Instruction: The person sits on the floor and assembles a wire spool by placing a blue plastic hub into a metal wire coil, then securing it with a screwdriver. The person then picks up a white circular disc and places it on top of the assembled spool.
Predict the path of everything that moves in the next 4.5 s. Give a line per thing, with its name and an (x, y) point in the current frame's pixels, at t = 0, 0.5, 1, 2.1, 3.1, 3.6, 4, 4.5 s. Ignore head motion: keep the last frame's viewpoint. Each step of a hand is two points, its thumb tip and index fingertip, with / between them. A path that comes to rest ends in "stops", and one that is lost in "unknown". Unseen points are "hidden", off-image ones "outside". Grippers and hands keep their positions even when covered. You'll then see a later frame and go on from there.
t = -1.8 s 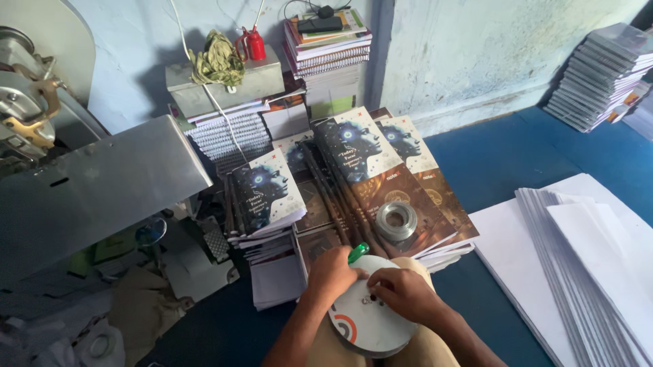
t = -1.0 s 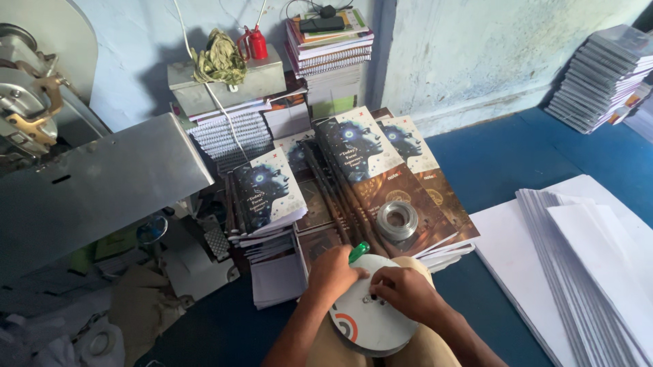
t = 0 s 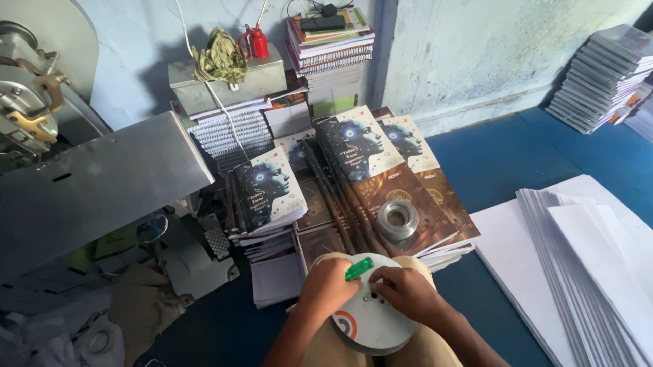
green-handled screwdriver: (353, 272) (350, 272) (343, 269) stops
left hand: (359, 283)/(349, 277) (360, 283)/(349, 277) (354, 276)/(350, 264) (353, 276)/(346, 260) stops
right hand: (377, 288)/(373, 283) (390, 273)/(382, 275) (399, 268)/(388, 272) (371, 303)/(363, 297) (368, 302)/(365, 299) (364, 305)/(372, 301) (369, 302)/(365, 297) (360, 304)/(370, 300)

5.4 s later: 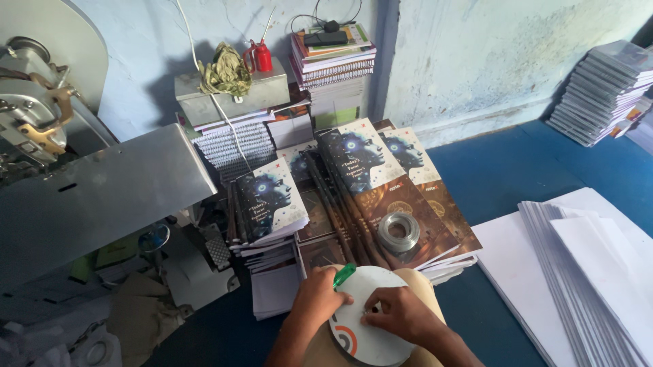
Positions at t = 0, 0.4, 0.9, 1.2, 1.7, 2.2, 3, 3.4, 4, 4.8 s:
green-handled screwdriver: (340, 277) (339, 278) (338, 278) (338, 279) (336, 279) (336, 279) (337, 278) (338, 282) (337, 285) (333, 289)
left hand: (354, 301)/(343, 272) (353, 302)/(338, 274) (351, 302)/(337, 275) (350, 303)/(336, 275) (349, 302)/(336, 276) (350, 302)/(337, 273) (351, 300)/(335, 277) (352, 301)/(342, 274) (352, 302)/(342, 281) (350, 303)/(340, 285)

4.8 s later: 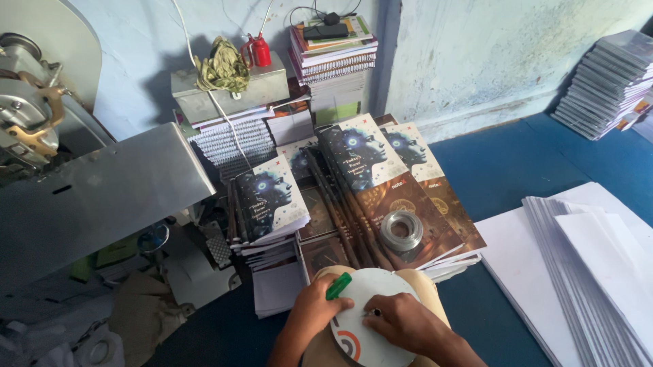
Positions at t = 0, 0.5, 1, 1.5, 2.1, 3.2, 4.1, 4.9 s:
white circular disc with orange logo: (375, 319) (377, 317) (376, 315) (375, 314) (374, 312) (374, 304) (373, 279) (388, 208)
green-handled screwdriver: (336, 288) (337, 288) (337, 286) (338, 285) (335, 284) (331, 262) (323, 252) (328, 242)
left hand: (353, 303)/(342, 284) (354, 302)/(344, 282) (354, 300)/(345, 283) (354, 299)/(345, 279) (352, 297)/(344, 277) (343, 265)/(331, 269) (342, 263)/(335, 258) (344, 240)/(343, 245)
right hand: (371, 323)/(367, 314) (375, 321)/(368, 316) (374, 319)/(367, 313) (374, 322)/(365, 312) (392, 268)/(383, 273) (411, 253)/(399, 243) (417, 232)/(403, 234) (421, 209)/(419, 221)

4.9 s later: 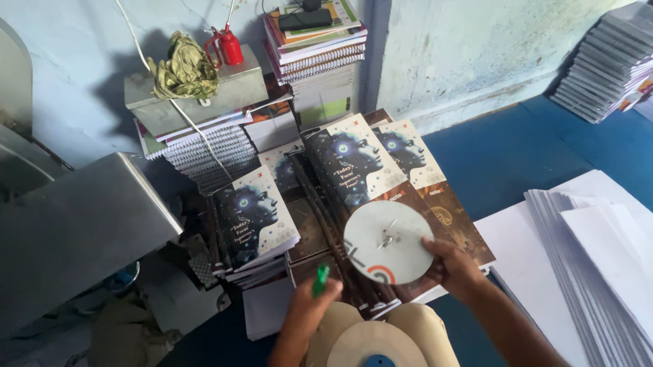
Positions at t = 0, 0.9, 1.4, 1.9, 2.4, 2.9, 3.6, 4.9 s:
white circular disc with orange logo: (389, 242) (381, 198) stops
green-handled screwdriver: (319, 284) (331, 316) (328, 316) (331, 317) (330, 317) (332, 317) (333, 319) (328, 313)
left hand: (338, 283)/(338, 286) (347, 321)/(338, 309) (343, 316)/(337, 308) (343, 319)/(339, 322) (342, 313)/(337, 305) (344, 316)/(340, 315) (344, 320)/(340, 323) (341, 314)/(335, 313)
right hand: (426, 238)/(424, 251) (408, 199)/(412, 206) (402, 208)/(404, 212) (408, 204)/(411, 182) (390, 207)/(388, 201) (385, 204)/(383, 198) (387, 212)/(388, 197) (387, 220)/(392, 208)

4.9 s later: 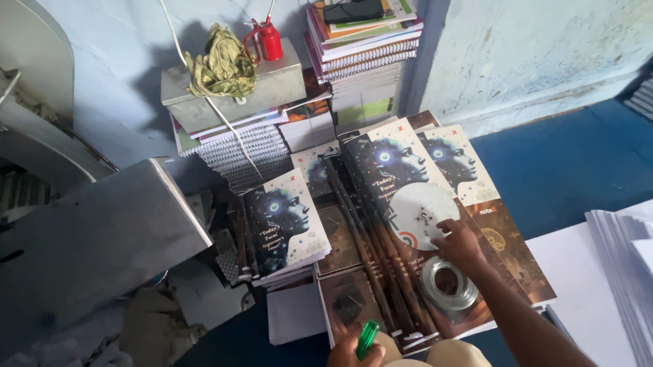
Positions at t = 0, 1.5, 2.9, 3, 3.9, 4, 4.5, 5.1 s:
green-handled screwdriver: (364, 343) outside outside outside outside outside outside outside
left hand: (379, 346)/(371, 342) outside outside outside outside outside outside outside
right hand: (433, 240)/(439, 226) outside outside outside outside outside outside outside

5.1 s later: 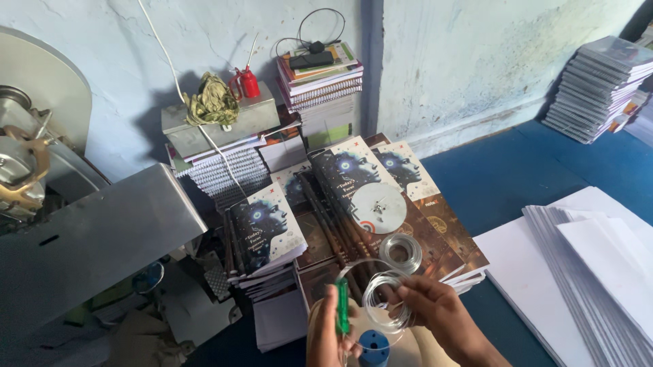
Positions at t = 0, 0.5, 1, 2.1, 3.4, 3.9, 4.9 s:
green-handled screwdriver: (343, 316) (321, 322) (386, 299) (390, 306) (399, 304) (405, 292) (439, 255)
spool base with blue hub: (372, 347) (372, 347) (372, 347) (372, 347) (372, 347) (372, 347) (370, 329)
thin loose wire coil: (389, 301) (397, 277) (386, 270) (329, 271) hidden hidden hidden
left hand: (327, 289)/(345, 303) (308, 299)/(328, 304) (387, 289)/(395, 284) (331, 290)/(332, 274) (196, 327)/(179, 321) (275, 304)/(268, 295) (351, 321)/(352, 315)
right hand: (405, 289)/(393, 291) (422, 274)/(408, 273) (412, 277)/(403, 279) (390, 322)/(394, 299) (390, 301)/(390, 304) (403, 292)/(398, 294) (414, 245)/(429, 259)

